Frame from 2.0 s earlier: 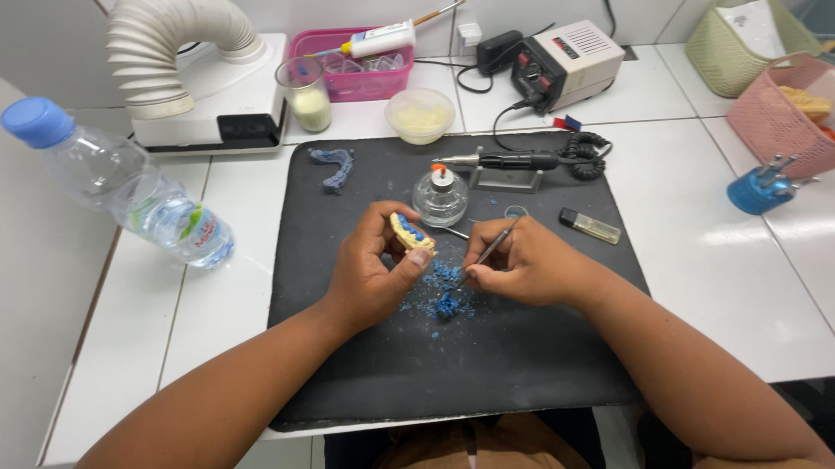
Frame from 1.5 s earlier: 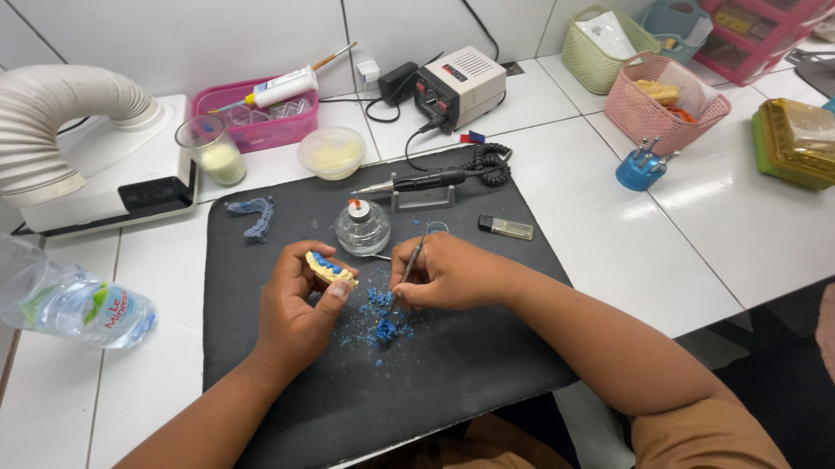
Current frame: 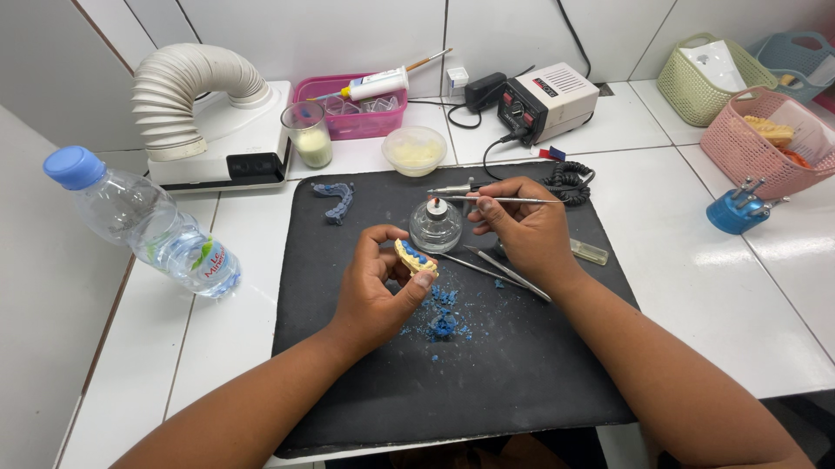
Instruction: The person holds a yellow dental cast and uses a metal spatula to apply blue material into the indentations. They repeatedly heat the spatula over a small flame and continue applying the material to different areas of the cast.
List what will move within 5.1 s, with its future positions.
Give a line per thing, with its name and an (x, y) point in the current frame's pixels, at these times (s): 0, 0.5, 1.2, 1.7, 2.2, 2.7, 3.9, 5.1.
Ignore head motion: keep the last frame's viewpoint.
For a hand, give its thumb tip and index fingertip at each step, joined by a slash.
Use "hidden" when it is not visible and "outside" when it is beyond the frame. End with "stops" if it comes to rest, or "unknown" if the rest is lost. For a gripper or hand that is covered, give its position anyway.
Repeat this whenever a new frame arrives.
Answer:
yellow dental cast with blue wax: (416, 258) (423, 261) (418, 289) (422, 290) (423, 296) (424, 299) stops
double-ended metal wax spatula: (505, 199) (505, 197) (540, 275) (552, 286) (554, 297) (555, 299) (556, 303) (564, 289)
left hand: (429, 274)/(405, 236) (433, 282)/(416, 237) (438, 311)/(399, 271) (443, 310)/(403, 273) (446, 314)/(406, 277) (445, 320)/(407, 279) (448, 325)/(411, 283) (450, 325)/(411, 285)
right hand: (483, 201)/(480, 196) (484, 199)/(482, 194) (519, 278)/(528, 265) (523, 288)/(534, 277) (513, 300)/(531, 285) (512, 305)/(528, 289) (514, 309)/(529, 296) (525, 294)/(540, 285)

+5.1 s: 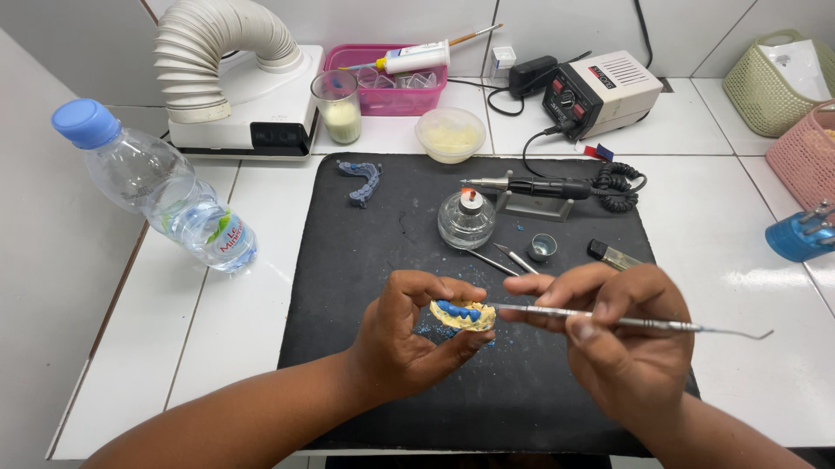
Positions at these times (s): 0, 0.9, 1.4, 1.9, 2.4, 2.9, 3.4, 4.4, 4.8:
yellow dental cast with blue wax: (463, 315) (468, 314) (470, 313) (451, 294) (457, 305) (458, 308) stops
double-ended metal wax spatula: (629, 322) (543, 208) (543, 208) (618, 298) (617, 339) (615, 343) (612, 342) (617, 345) (620, 347)
left hand: (485, 341)/(446, 293) (485, 342)/(460, 291) (485, 340)/(460, 290) (471, 316)/(437, 277) (476, 328)/(445, 285) (478, 334)/(447, 290) stops
right hand: (579, 320)/(600, 313) (515, 205)/(524, 202) (512, 204)/(521, 202) (578, 297)/(597, 277) (562, 334)/(588, 314) (555, 334)/(580, 321) (552, 335)/(580, 320) (552, 336)/(578, 327) (556, 340)/(582, 336)

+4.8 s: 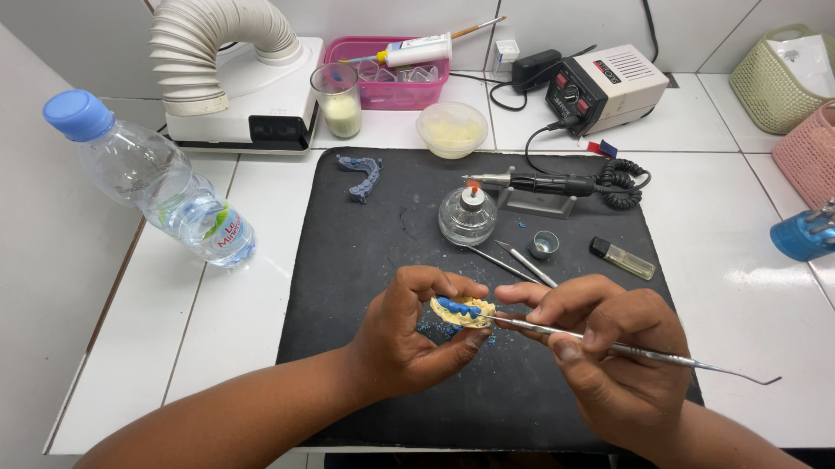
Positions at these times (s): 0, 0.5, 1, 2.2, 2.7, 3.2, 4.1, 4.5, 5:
yellow dental cast with blue wax: (463, 313) (463, 314) (464, 315) (476, 315) (479, 317) (482, 320) (499, 358) (506, 340) (488, 291)
double-ended metal wax spatula: (629, 349) (631, 349) (635, 348) (553, 207) (556, 208) (557, 208) (559, 210) stops
left hand: (483, 339)/(449, 291) (484, 341)/(450, 293) (484, 344)/(450, 295) (495, 340)/(470, 300) (496, 345)/(471, 310) (497, 349)/(478, 299) (482, 366)/(480, 324) (487, 386)/(516, 351) (486, 324)/(491, 304)
right hand: (563, 341)/(590, 338) (566, 341)/(595, 334) (576, 343)/(607, 335) (525, 201)/(535, 196) (526, 204)/(533, 199) (528, 204)/(533, 198) (530, 204)/(537, 198) (540, 203)/(547, 197) (538, 204)/(544, 199)

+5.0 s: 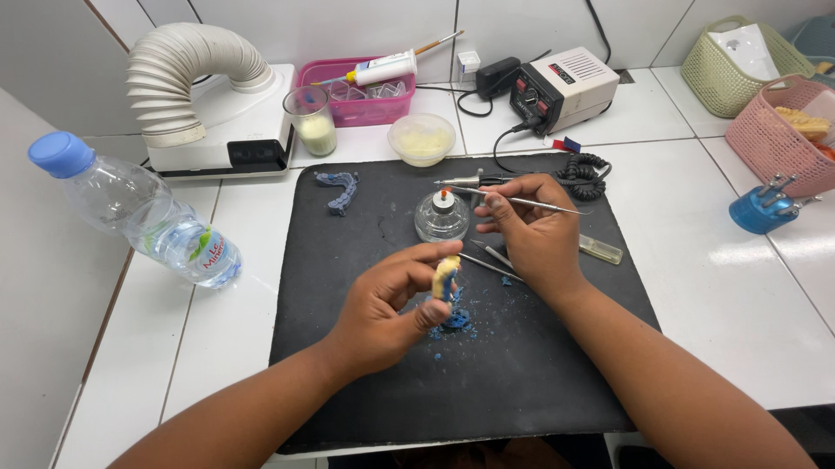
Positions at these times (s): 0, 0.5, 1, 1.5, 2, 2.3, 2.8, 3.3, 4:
yellow dental cast with blue wax: (446, 279) (384, 238) (396, 245) (404, 250) (404, 249) (408, 250) (418, 261) (427, 279) (429, 286)
double-ended metal wax spatula: (519, 201) (502, 259) (499, 262) (500, 265) (541, 204) (513, 194) (525, 194) (547, 289) (551, 306)
left hand: (445, 308)/(452, 291) (356, 230)/(394, 232) (376, 240)/(408, 243) (382, 244)/(414, 246) (379, 243)/(416, 243) (382, 243)/(418, 241) (402, 261)/(422, 236) (437, 318)/(413, 259) (443, 326)/(411, 267)
right hand: (493, 196)/(499, 192) (485, 280)/(493, 270) (480, 287)/(488, 278) (482, 287)/(490, 280) (507, 204)/(520, 200) (488, 189)/(500, 186) (502, 189)/(512, 184) (517, 286)/(533, 267) (510, 303)/(531, 280)

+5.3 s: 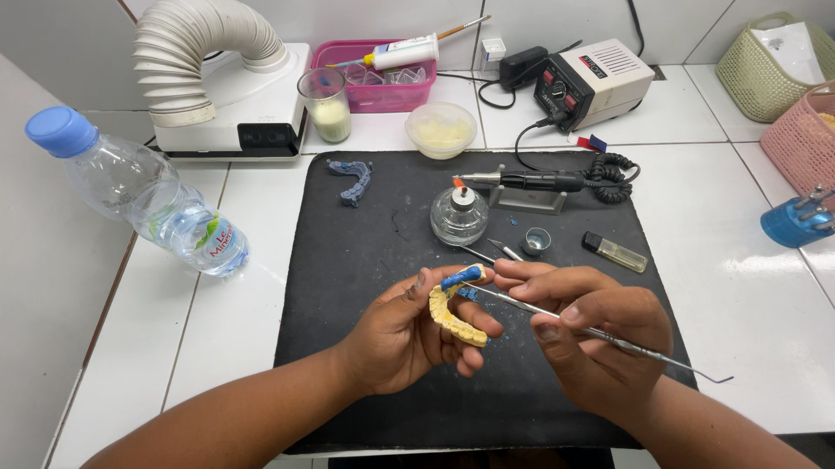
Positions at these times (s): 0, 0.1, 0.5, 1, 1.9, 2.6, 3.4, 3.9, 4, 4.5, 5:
yellow dental cast with blue wax: (454, 304) (454, 305) (455, 306) (456, 308) (456, 308) (464, 302) (471, 325) (385, 238) (389, 238) (381, 228) (389, 229)
double-ended metal wax spatula: (594, 334) (587, 332) (571, 330) (573, 327) (578, 326) (568, 217) (540, 202) (537, 204) (537, 204) (562, 220) (522, 286)
left hand: (419, 266)/(487, 277) (421, 266)/(487, 277) (423, 264)/(487, 276) (425, 265)/(491, 275) (426, 269)/(490, 275) (433, 283)/(478, 263) (440, 333)/(474, 279) (340, 250)/(373, 193) (346, 245)/(378, 194) (345, 232)/(371, 190) (358, 230)/(377, 192)
right hand: (544, 325)/(567, 306) (534, 329)/(555, 314) (518, 328)/(537, 314) (521, 324)/(539, 311) (526, 321)/(542, 310) (536, 210)/(544, 198) (512, 198)/(515, 190) (505, 198)/(506, 191) (505, 198)/(505, 190) (513, 225)/(516, 219) (494, 315)/(486, 312)

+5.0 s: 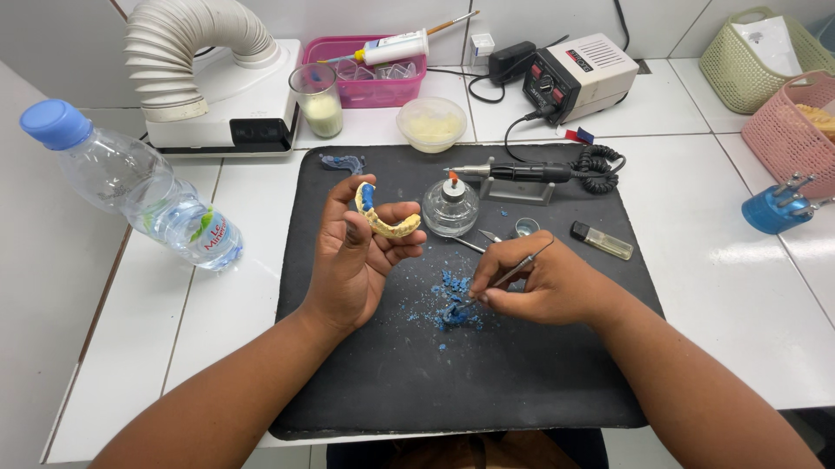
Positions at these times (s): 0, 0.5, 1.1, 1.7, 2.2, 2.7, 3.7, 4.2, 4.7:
yellow dental cast with blue wax: (382, 215) (388, 217) (393, 220) (393, 220) (401, 223) (418, 239) (442, 256) (453, 281) (460, 285)
double-ended metal wax spatula: (513, 270) (507, 268) (508, 266) (537, 244) (528, 192) (529, 192) (572, 214) (595, 296) (598, 302)
left hand: (352, 215)/(370, 180) (355, 219)/(375, 182) (359, 221)/(379, 184) (361, 224)/(383, 185) (370, 229)/(391, 187) (401, 251)/(406, 204) (427, 265)/(428, 224) (451, 311)/(433, 253) (463, 316)/(431, 268)
right hand: (487, 298)/(479, 296) (481, 299)/(478, 295) (482, 297)/(479, 293) (500, 262)/(503, 257) (494, 187)/(493, 177) (495, 189)/(494, 180) (532, 214)/(532, 199) (533, 294)/(541, 263) (537, 297)/(546, 273)

